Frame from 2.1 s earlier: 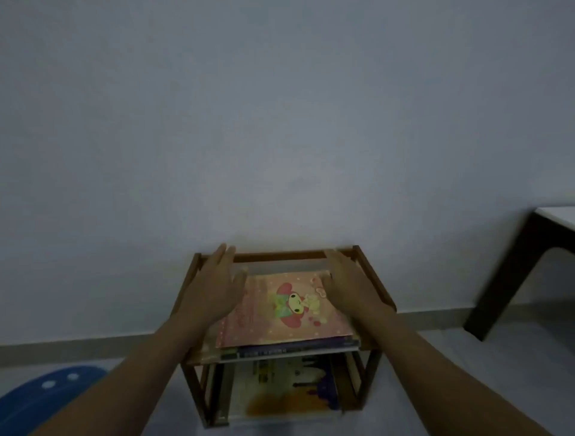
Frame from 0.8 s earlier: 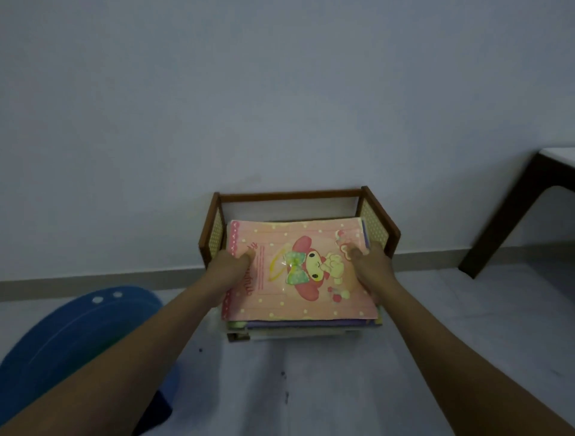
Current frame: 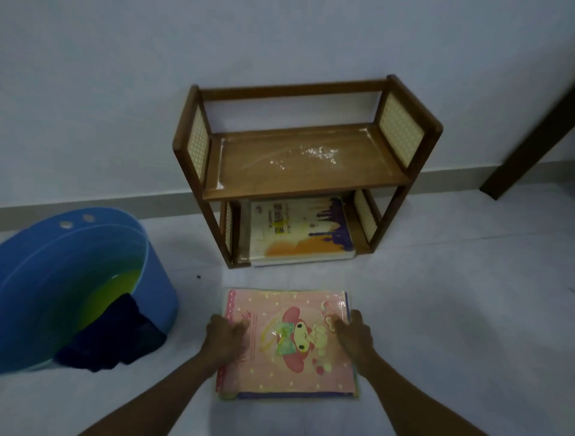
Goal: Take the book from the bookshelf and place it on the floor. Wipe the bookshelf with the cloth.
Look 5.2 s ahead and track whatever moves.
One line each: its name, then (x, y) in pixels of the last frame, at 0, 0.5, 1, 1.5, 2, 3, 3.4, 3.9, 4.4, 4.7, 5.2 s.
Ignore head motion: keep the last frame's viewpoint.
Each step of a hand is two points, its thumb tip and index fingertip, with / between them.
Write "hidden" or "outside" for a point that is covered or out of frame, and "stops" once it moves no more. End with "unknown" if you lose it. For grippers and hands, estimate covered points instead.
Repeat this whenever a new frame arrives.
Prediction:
yellow book in plastic sleeve: (299, 228) (299, 228) (295, 230) (303, 276) (290, 331) (285, 305) stops
yellow book with purple skyline: hidden hidden hidden (299, 321) (287, 380) hidden hidden hidden hidden hidden hidden
dark blue cloth: (115, 336) (115, 336) (115, 336) (115, 336) (115, 336) (104, 346) (50, 298) (327, 120) (252, 159) (308, 155) (222, 167)
left hand: (246, 321)/(224, 332) (252, 260)/(242, 270) (266, 233)/(266, 236) (255, 285)/(253, 296) (236, 344)/(235, 343) (103, 339)/(98, 338) (57, 265)/(69, 266) (213, 112)/(196, 95) (215, 122)/(190, 90) (204, 122)/(181, 87) (200, 125)/(182, 81)
right hand: (330, 317)/(343, 322) (336, 261)/(345, 249) (330, 233)/(333, 238) (352, 286)/(363, 283) (336, 343)/(354, 336) (109, 311)/(99, 316) (75, 300)/(73, 262) (320, 122)/(334, 104) (221, 174)/(234, 160) (305, 162)/(317, 151) (217, 182)/(223, 166)

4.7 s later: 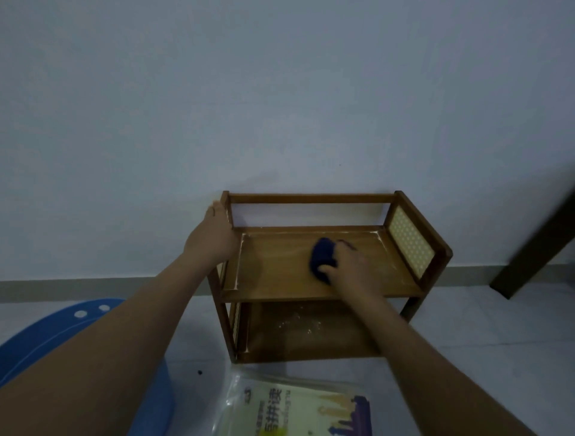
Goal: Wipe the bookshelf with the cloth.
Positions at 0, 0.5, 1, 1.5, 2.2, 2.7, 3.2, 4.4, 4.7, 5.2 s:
dark blue cloth: (324, 259) (244, 271) (326, 232) (264, 282) (268, 260) (276, 198) (303, 277) (344, 309) (245, 324) (318, 321)
left hand: (232, 228)/(216, 196) (229, 231)/(217, 193) (232, 231)/(225, 191) (230, 228)/(222, 192) (229, 227)/(225, 191) (231, 228)/(224, 190) (207, 246)/(215, 238) (236, 311)/(239, 296) (231, 322)/(242, 305) (232, 321)/(241, 302)
right hand: (322, 265)/(333, 254) (237, 283)/(243, 266) (314, 235)/(323, 223) (266, 296)/(258, 272) (275, 271)/(270, 248) (288, 217)/(270, 196) (312, 304)/(302, 270) (344, 317)/(351, 303) (234, 349)/(237, 327) (309, 337)/(317, 319)

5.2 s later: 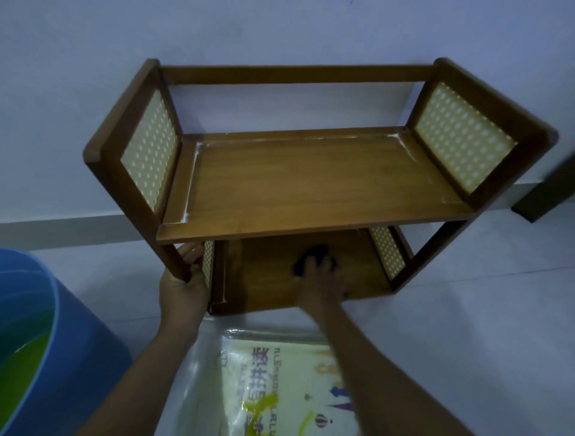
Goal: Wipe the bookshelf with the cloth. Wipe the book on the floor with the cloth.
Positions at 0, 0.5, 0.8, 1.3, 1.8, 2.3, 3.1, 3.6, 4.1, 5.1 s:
yellow book in plastic sleeve: (283, 387) (283, 387) (283, 387) (283, 387) (283, 387) (283, 387) (283, 387) (283, 387) (283, 387) (328, 414)
dark blue cloth: (314, 260) (334, 267) (338, 267) outside (309, 385) (280, 374) outside outside (360, 371) outside
left hand: (196, 267)/(206, 242) (194, 267)/(203, 245) (195, 268)/(196, 262) outside/(191, 400) outside/(194, 403) outside/(192, 399) outside/(199, 403) outside/(204, 407) outside/(250, 413) (251, 391)/(265, 395)
right hand: (303, 279)/(313, 257) (345, 282)/(336, 258) (342, 276)/(342, 247) outside (306, 393)/(308, 352) (277, 375)/(274, 336) outside outside (367, 377)/(356, 337) (467, 357)/(462, 342)

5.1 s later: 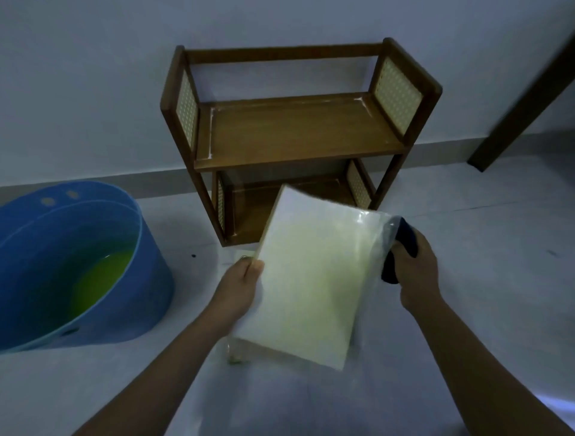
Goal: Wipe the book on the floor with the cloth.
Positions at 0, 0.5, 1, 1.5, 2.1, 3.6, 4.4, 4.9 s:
yellow book in plastic sleeve: (310, 277) (280, 297) (280, 297) (280, 297) (280, 297) (316, 232) (414, 288) (406, 287)
dark blue cloth: (400, 250) (299, 291) (274, 259) (276, 295) (293, 317) (393, 370) (393, 370) (385, 362)
left hand: (261, 259)/(270, 266) (246, 297)/(240, 268) (244, 298)/(241, 271) (244, 299)/(240, 271) (246, 318)/(250, 279) (269, 233)/(266, 214) (378, 247)/(380, 247) (316, 255)/(310, 234)
right hand: (396, 236)/(393, 228) (307, 311)/(296, 287) (277, 282)/(269, 256) (277, 314)/(268, 289) (306, 340)/(289, 315) (354, 241)/(356, 219) (439, 269)/(435, 255) (364, 387)/(398, 351)

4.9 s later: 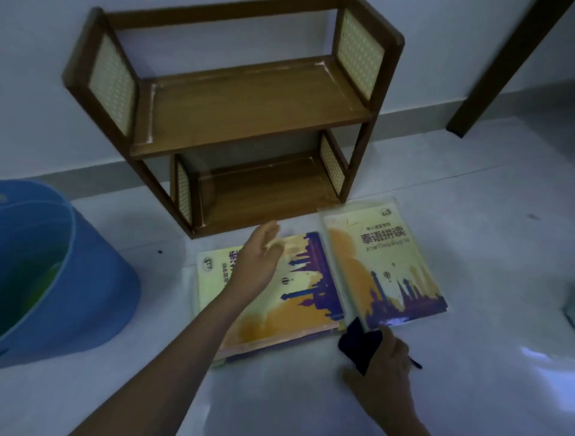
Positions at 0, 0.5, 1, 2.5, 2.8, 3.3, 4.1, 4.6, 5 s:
yellow book with purple skyline: (274, 297) (274, 297) (274, 297) (270, 269) (257, 257) (252, 299) stops
dark blue cloth: (362, 345) (311, 280) (282, 243) (365, 306) (362, 323) (305, 268) (241, 265) (279, 356) (316, 374)
left hand: (282, 241)/(276, 219) (243, 350)/(197, 281) (245, 341)/(197, 278) (234, 324)/(240, 308) (203, 246)/(211, 247) (199, 306)/(202, 284) (198, 308)/(196, 284) (199, 309)/(194, 284) (200, 309)/(199, 297)
right hand: (343, 373)/(377, 331) (315, 301)/(321, 271) (285, 262)/(281, 234) (364, 307)/(364, 284) (359, 328)/(367, 305) (310, 290)/(303, 264) (254, 282)/(237, 255) (275, 366)/(262, 353) (315, 373)/(301, 329)

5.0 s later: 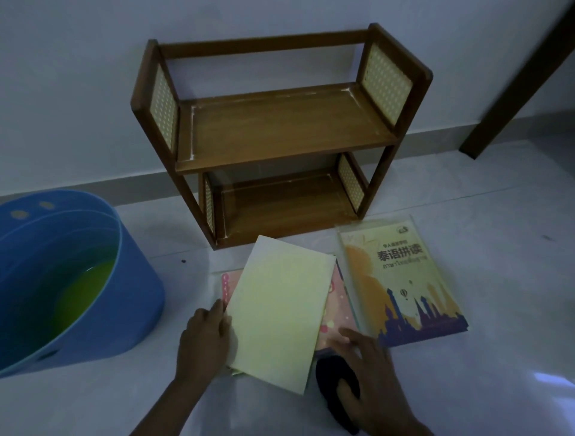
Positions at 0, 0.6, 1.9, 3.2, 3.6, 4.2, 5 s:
pink cartoon book: (336, 315) (336, 315) (336, 315) (336, 315) (336, 315) (336, 315) (293, 292)
yellow book with purple skyline: (279, 313) (277, 299) (409, 278) (405, 282) stops
dark blue cloth: (338, 388) (330, 393) (330, 393) (265, 331) (244, 306) (313, 316) (351, 393)
left hand: (226, 318)/(224, 306) (223, 283)/(237, 278) (370, 288)/(370, 288) (259, 356)/(227, 294) (259, 353)/(230, 296) (264, 359)/(226, 296) (260, 353)/(270, 322)
right hand: (341, 386)/(326, 342) (317, 324)/(321, 290) (430, 247)/(422, 231) (268, 352)/(250, 337) (247, 347)/(233, 307) (329, 341)/(306, 315) outside/(329, 414)

